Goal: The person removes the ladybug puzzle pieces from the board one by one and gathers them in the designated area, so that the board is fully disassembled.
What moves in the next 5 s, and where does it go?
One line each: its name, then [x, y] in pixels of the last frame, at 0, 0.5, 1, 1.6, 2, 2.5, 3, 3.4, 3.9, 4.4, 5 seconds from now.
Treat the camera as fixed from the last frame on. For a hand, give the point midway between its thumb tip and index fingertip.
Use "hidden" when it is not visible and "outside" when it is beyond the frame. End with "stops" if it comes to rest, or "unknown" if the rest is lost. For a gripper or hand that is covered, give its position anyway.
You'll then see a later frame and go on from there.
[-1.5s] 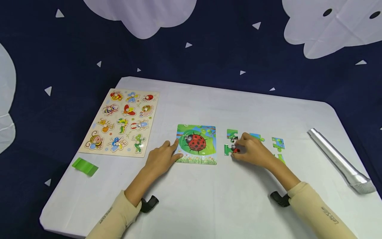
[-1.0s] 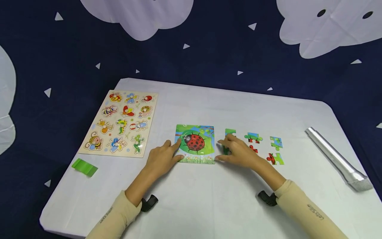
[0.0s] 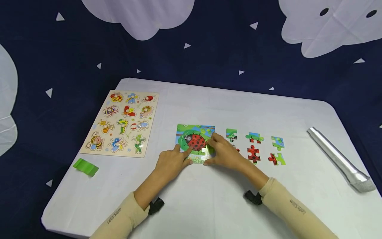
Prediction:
lime green corner puzzle piece with grass: [208, 157] [208, 156] [208, 155] [209, 157] [245, 165] [282, 179] stops
left hand: [193, 156] [193, 156] [193, 156] [193, 156] [193, 156] [193, 156] [188, 154] stops
right hand: [205, 155] [207, 153] [207, 155] [209, 159] [245, 166] [281, 180] [274, 175] [230, 161] [200, 154] [199, 154] [202, 155]

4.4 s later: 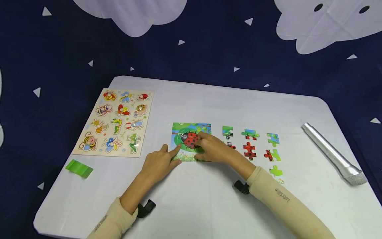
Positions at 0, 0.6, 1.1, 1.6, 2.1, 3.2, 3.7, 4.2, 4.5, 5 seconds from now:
green edge puzzle piece with grass and side tabs: [191, 155] [194, 152] [217, 157] [245, 167] [252, 171] hidden [253, 171] stops
pale green corner puzzle piece with grass: [178, 155] [178, 155] [178, 155] [178, 155] [178, 155] [178, 155] [178, 155] [178, 155] [180, 153] [210, 155]
right hand: [195, 153] [199, 153] [221, 158] [250, 168] [256, 172] [197, 154] [182, 151] [182, 152] [183, 151] [211, 155]

